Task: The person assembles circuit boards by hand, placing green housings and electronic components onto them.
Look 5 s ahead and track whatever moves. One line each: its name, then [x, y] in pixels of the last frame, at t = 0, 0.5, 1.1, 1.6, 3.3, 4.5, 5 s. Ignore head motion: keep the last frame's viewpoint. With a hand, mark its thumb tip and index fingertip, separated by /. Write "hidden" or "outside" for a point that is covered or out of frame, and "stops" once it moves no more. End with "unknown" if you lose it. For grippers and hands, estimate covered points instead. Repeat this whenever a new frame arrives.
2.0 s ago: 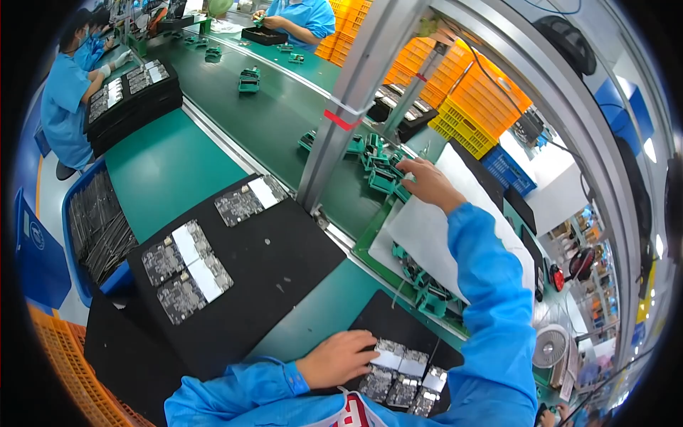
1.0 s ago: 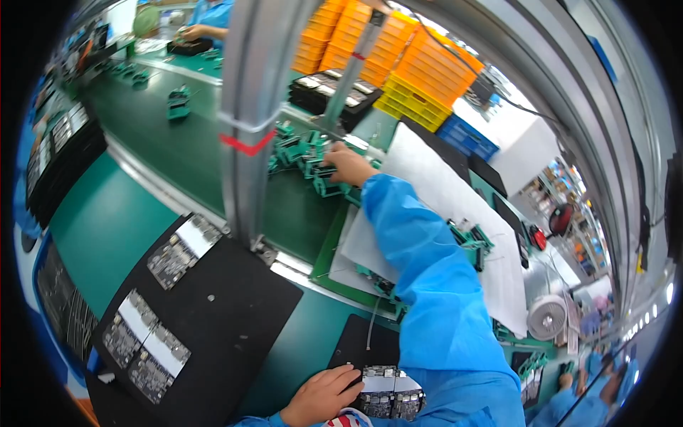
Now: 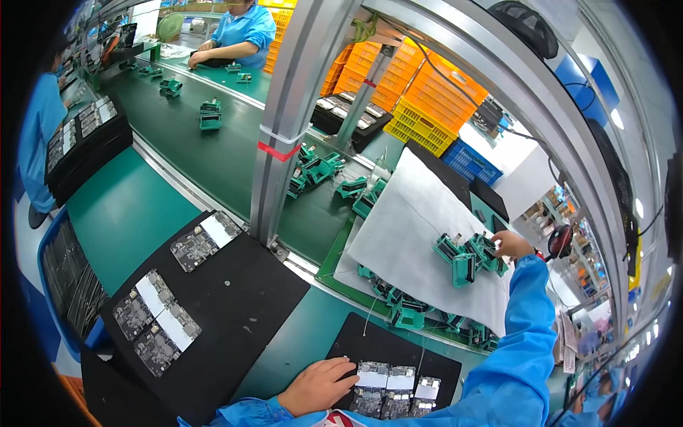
green housing with wire: hidden hidden [344, 176] [394, 131] [455, 360] [451, 353] [463, 354]
green housing with wire: hidden hidden [328, 174] [382, 133] [442, 360] [440, 351] [440, 351]
green housing with wire: hidden hidden [324, 170] [372, 131] [335, 343] stops
left hand: [351, 390]/[361, 377] [349, 391]/[362, 378] [352, 393]/[362, 380] [347, 390]/[359, 376] [422, 363]/[422, 339] [447, 358]/[459, 338] [451, 361]/[471, 343]
right hand: [505, 256]/[501, 241] [367, 191]/[347, 164] [361, 199]/[342, 179] [392, 167]/[389, 137] [449, 366]/[452, 352] [455, 413]/[463, 406] [446, 401]/[458, 394]

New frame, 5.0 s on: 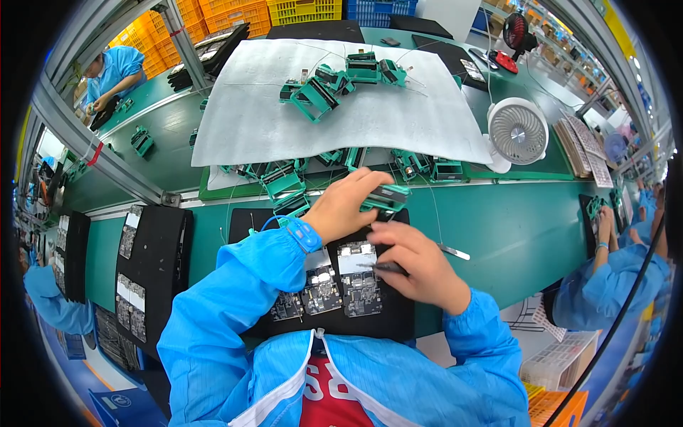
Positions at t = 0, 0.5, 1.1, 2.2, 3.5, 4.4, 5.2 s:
green housing with wire: [386, 200] [357, 206] [354, 217] [359, 221] [360, 222] [332, 216] [332, 216]
green housing with wire: [292, 205] [292, 205] [292, 205] [292, 205] [292, 205] [289, 223] [302, 220]
small black hand tool: [391, 267] [387, 270] [357, 305] [354, 302] [355, 248] [367, 271] [336, 322]
left hand: [375, 214]/[387, 181] [358, 226]/[355, 187] [357, 240]/[351, 200] [356, 240]/[358, 201] [348, 246]/[364, 198] [304, 215]/[301, 187] [307, 233]/[301, 195]
right hand: [382, 272]/[386, 259] [392, 280]/[392, 268] [364, 313]/[358, 300] [365, 311]/[358, 297] [374, 256]/[369, 248] [365, 272]/[367, 261] [351, 323]/[344, 314]

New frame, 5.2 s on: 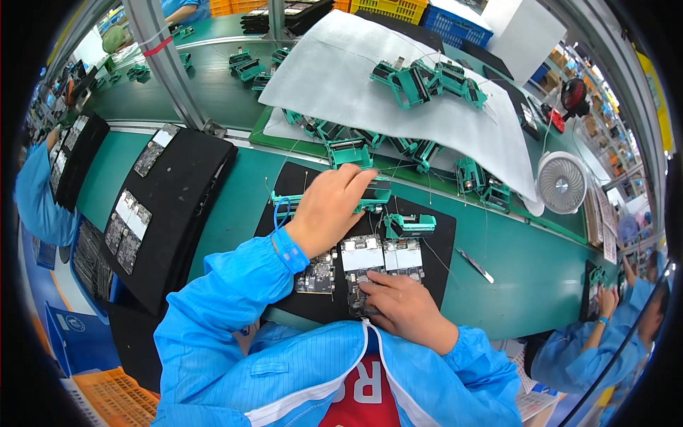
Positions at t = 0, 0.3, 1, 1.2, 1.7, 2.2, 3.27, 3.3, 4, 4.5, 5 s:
green housing with wire: [370, 194] [370, 212] [362, 214] [364, 214] [369, 216] [370, 218] [360, 207] stops
green housing with wire: [286, 205] [286, 205] [286, 205] [286, 205] [286, 205] [286, 205] [295, 193] [296, 193] [303, 193] [301, 204] [299, 206]
small black hand tool: [370, 309] [402, 260] [368, 299] [368, 299] [384, 252] [365, 249] [338, 290] [338, 291] [338, 308] stops
left hand: [359, 212]/[372, 171] [366, 233]/[365, 189] [359, 237]/[361, 193] [361, 240]/[363, 195] [357, 237]/[369, 192] [353, 242]/[373, 197] [293, 205]/[299, 166] [292, 206]/[298, 165] [303, 208]/[298, 163] [305, 226]/[297, 174] [306, 232]/[296, 172]
right hand: [373, 315]/[372, 303] [390, 268]/[398, 256] [365, 310]/[368, 295] [365, 310]/[368, 295] [380, 264]/[378, 251] [379, 254]/[373, 246] [346, 295]/[341, 284] [346, 296]/[341, 285] [348, 310]/[338, 301] stops

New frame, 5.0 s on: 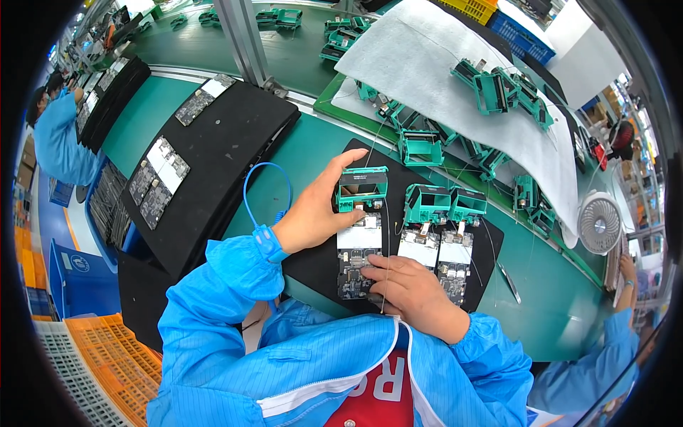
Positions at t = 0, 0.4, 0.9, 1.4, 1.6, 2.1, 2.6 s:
green housing with wire: [362, 188] [366, 187] [369, 189] [371, 192] [372, 192] [357, 178] [360, 174]
small black hand tool: [376, 299] [378, 297] [385, 245] [363, 228] [361, 226] [463, 287] [504, 307]
left hand: [361, 217]/[365, 152] [361, 213]/[369, 150] [360, 215]/[364, 151] [346, 211]/[374, 155] [344, 210]/[376, 157] [351, 202]/[346, 141] [349, 196]/[350, 144]
right hand: [386, 303]/[375, 291] [385, 303]/[376, 291] [384, 254]/[381, 240] [374, 232]/[373, 224] [375, 231]/[373, 223] [452, 296]/[456, 274] [462, 315]/[481, 299]

